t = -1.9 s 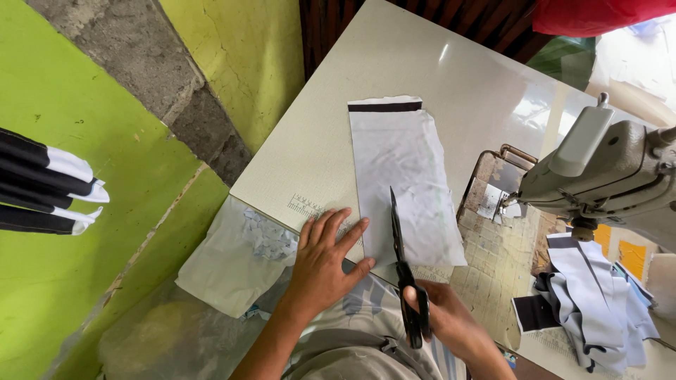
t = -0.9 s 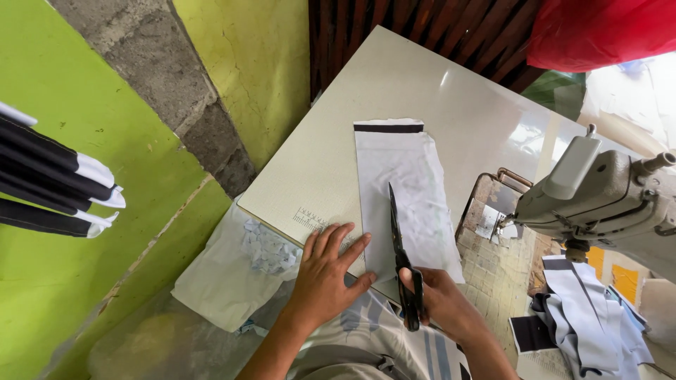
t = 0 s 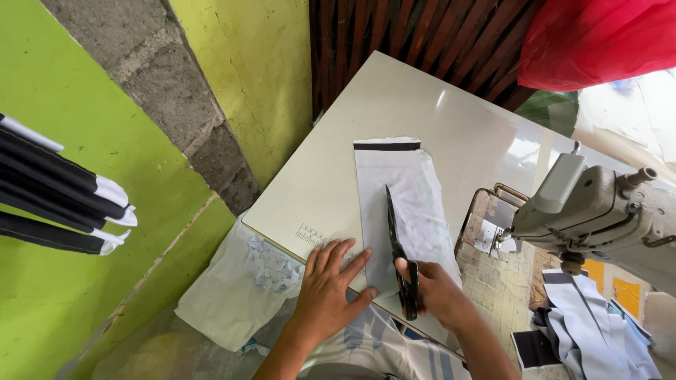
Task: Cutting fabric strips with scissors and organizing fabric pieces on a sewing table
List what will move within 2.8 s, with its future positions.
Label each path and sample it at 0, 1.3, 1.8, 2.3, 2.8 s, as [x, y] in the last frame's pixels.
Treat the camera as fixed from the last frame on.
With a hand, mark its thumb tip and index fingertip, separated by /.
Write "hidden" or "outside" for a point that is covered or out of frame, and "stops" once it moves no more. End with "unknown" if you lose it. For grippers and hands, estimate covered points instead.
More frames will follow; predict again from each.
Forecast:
black-handled scissors: [398, 253] [395, 217] [394, 213] [393, 207] [392, 200]
right hand: [397, 260]/[410, 287] [396, 218]/[401, 249] [392, 214]/[401, 245] [388, 207]/[398, 236] [384, 197]/[399, 224]

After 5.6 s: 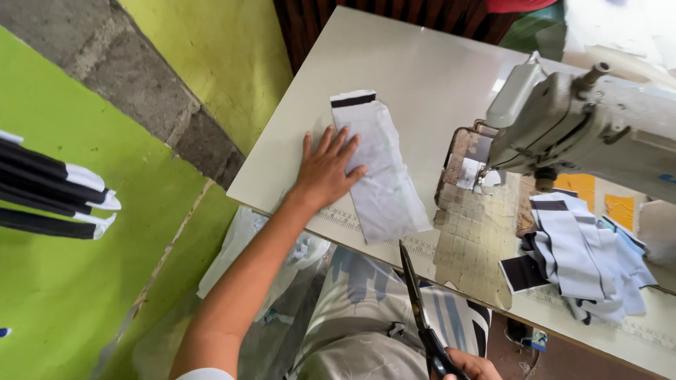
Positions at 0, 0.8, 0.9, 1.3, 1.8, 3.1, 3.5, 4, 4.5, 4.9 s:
black-handled scissors: [425, 329] [412, 330] [412, 331] [411, 331] [406, 322] [406, 321] [405, 317] [406, 319] [401, 301] [398, 290]
white fabric piece with black band: [378, 169] [365, 168] stops
left hand: [368, 167]/[359, 135] [359, 237]/[350, 200] stops
right hand: [440, 370]/outside [428, 364]/outside [420, 358]/[423, 377] [415, 360]/[422, 377] [415, 357]/[426, 372] [408, 353]/[423, 367] [408, 349]/[421, 366] [407, 354]/[431, 367] [401, 332]/[411, 346] [397, 317]/[415, 340]

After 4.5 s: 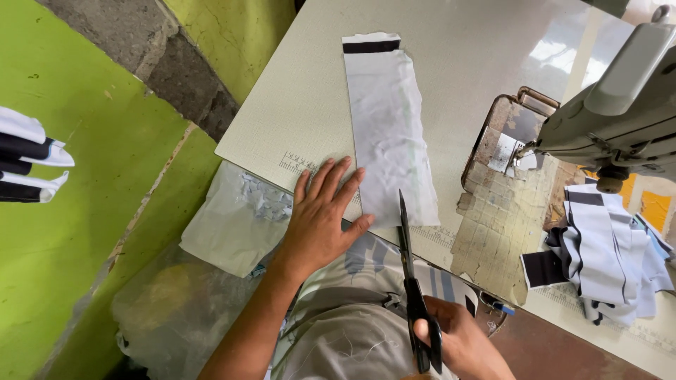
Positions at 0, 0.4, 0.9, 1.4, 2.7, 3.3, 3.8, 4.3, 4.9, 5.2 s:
black-handled scissors: [412, 285] [411, 275] [409, 258] [409, 251] [405, 212] [405, 190] [403, 182] [401, 164] [399, 146] [398, 146]
right hand: [413, 321]/[417, 330] [410, 307]/[423, 326] [410, 287]/[421, 305] [407, 275]/[423, 298] [398, 225]/[418, 252] [402, 199]/[415, 234] [404, 189]/[414, 224] [399, 171]/[403, 202] [396, 149]/[408, 186] [395, 154]/[403, 181]

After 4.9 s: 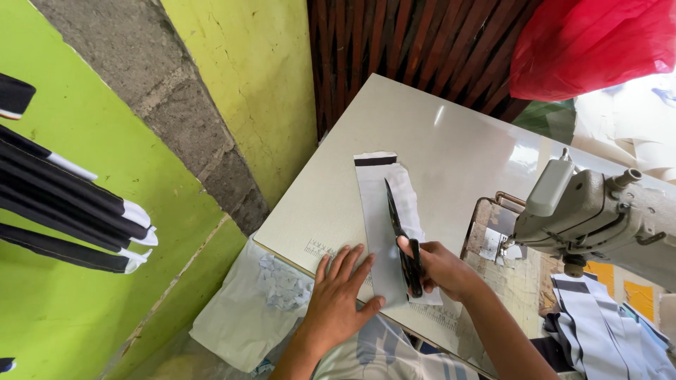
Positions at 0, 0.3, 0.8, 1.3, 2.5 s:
black-handled scissors: [401, 237] [400, 238] [400, 224] [398, 217] [396, 209]
right hand: [399, 240]/[411, 271] [398, 244]/[407, 267] [397, 226]/[412, 256] [394, 219]/[414, 247] [387, 207]/[409, 232]

